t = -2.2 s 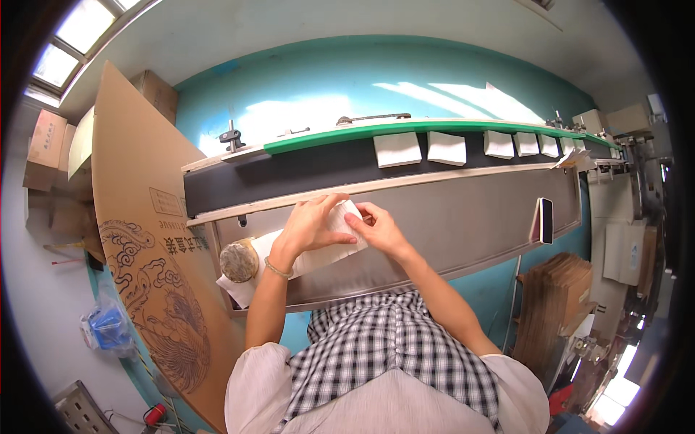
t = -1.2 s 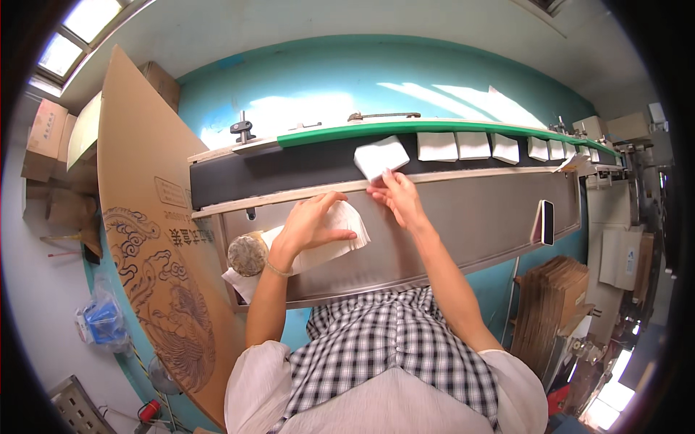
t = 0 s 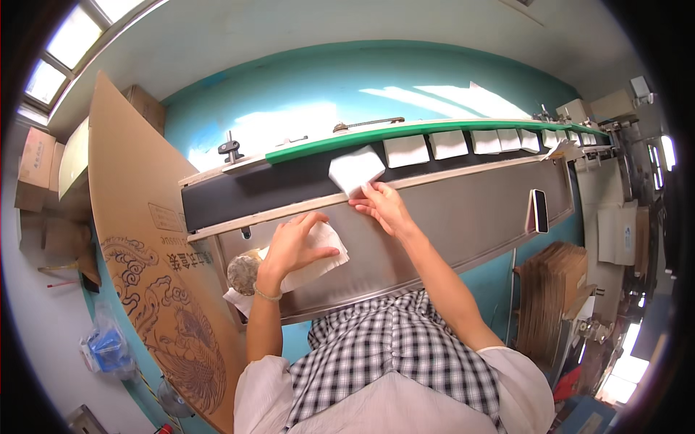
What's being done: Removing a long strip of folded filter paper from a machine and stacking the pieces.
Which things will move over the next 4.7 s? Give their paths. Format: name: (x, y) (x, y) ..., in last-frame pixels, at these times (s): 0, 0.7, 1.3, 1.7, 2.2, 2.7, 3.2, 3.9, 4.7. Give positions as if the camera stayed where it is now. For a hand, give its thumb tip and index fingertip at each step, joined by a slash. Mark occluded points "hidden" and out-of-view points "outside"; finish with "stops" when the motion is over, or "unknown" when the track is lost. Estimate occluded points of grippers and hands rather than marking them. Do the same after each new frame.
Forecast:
long stack of folded filter papers: (312, 255) (315, 254) (305, 249) (310, 253) (315, 232) (322, 227) stops
small bundle of folded filter papers: (447, 144) (483, 138) (509, 141) (509, 141) (509, 141) hidden hidden hidden hidden
small bundle of folded filter papers: (356, 170) (533, 138) stops
small bundle of folded filter papers: hidden hidden hidden hidden hidden hidden (371, 219) (527, 139) (527, 139)
left hand: (335, 253)/(324, 221) (335, 253)/(322, 223) (315, 270)/(291, 249) (324, 275)/(273, 262) (344, 244)/(300, 216) (353, 239)/(305, 204) (342, 240)/(299, 206) (347, 240)/(313, 204) (351, 235)/(309, 204)
right hand: (359, 192)/(356, 194) (482, 145)/(489, 138) (321, 237)/(327, 218) (339, 234)/(336, 229) (379, 193)/(374, 196) (349, 216)/(346, 217) (360, 217)/(357, 212) (362, 215)/(370, 213) (348, 214)/(344, 210)

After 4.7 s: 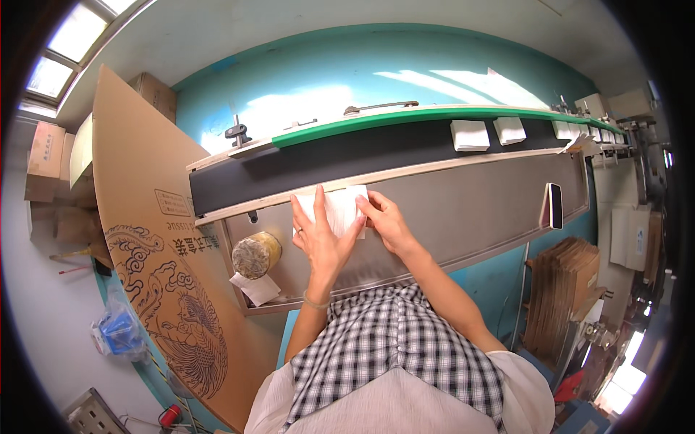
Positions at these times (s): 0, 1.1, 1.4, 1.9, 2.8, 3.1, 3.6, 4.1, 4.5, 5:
long stack of folded filter papers: (331, 212) (335, 209) (321, 207) (313, 206) (334, 208) (331, 208) (343, 205) (344, 204) (337, 206) (345, 207)
small bundle of folded filter papers: hidden (441, 139) (405, 197) (389, 203) (471, 127) stops
small bundle of folded filter papers: hidden hidden hidden hidden hidden (382, 175) (487, 125) stops
small bundle of folded filter papers: hidden hidden hidden hidden hidden hidden hidden hidden (380, 181) (535, 130)
left hand: (360, 221)/(318, 187) (345, 219)/(317, 186) (332, 216)/(305, 183) (327, 216)/(300, 184) (356, 222)/(297, 193) (356, 223)/(299, 189) (366, 219)/(307, 187) (368, 220)/(306, 186) (362, 218)/(306, 190) (361, 217)/(319, 192)
right hand: (358, 199)/(355, 195) (431, 141)/(446, 135) (388, 210)/(395, 191) (371, 219)/(367, 193) (357, 196)/(352, 197) (380, 181)/(378, 178) (361, 196)/(359, 196) (358, 194)/(356, 195) (381, 184)/(376, 186) (365, 201)/(358, 203)

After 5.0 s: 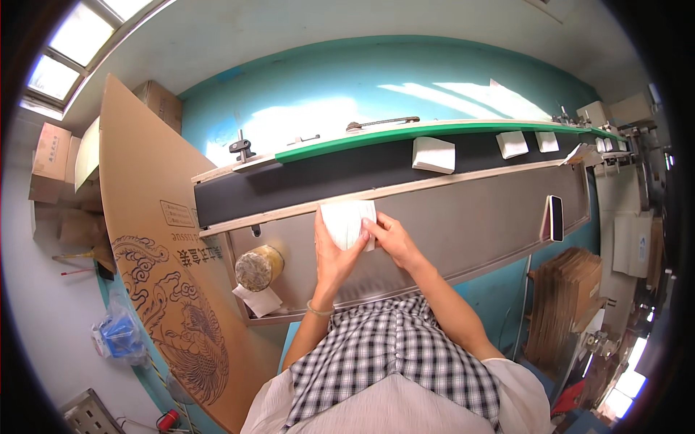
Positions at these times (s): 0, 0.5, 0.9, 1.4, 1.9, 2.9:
long stack of folded filter papers: (346, 222) (353, 222) (368, 223) (364, 226) (392, 226) (408, 154)
small bundle of folded filter papers: (368, 225) (505, 142) stops
small bundle of folded filter papers: hidden hidden hidden (406, 185) (460, 151) (460, 151)
left hand: (362, 233)/(321, 207) (366, 235)/(337, 210) (378, 236)/(352, 209) (375, 236)/(353, 212) (388, 232)/(379, 210) (401, 177)/(377, 153)
right hand: (366, 217)/(359, 219) (414, 181)/(415, 184) (371, 215)/(375, 210) (412, 196)/(408, 197) (395, 221)/(391, 215) (481, 180)/(485, 172)

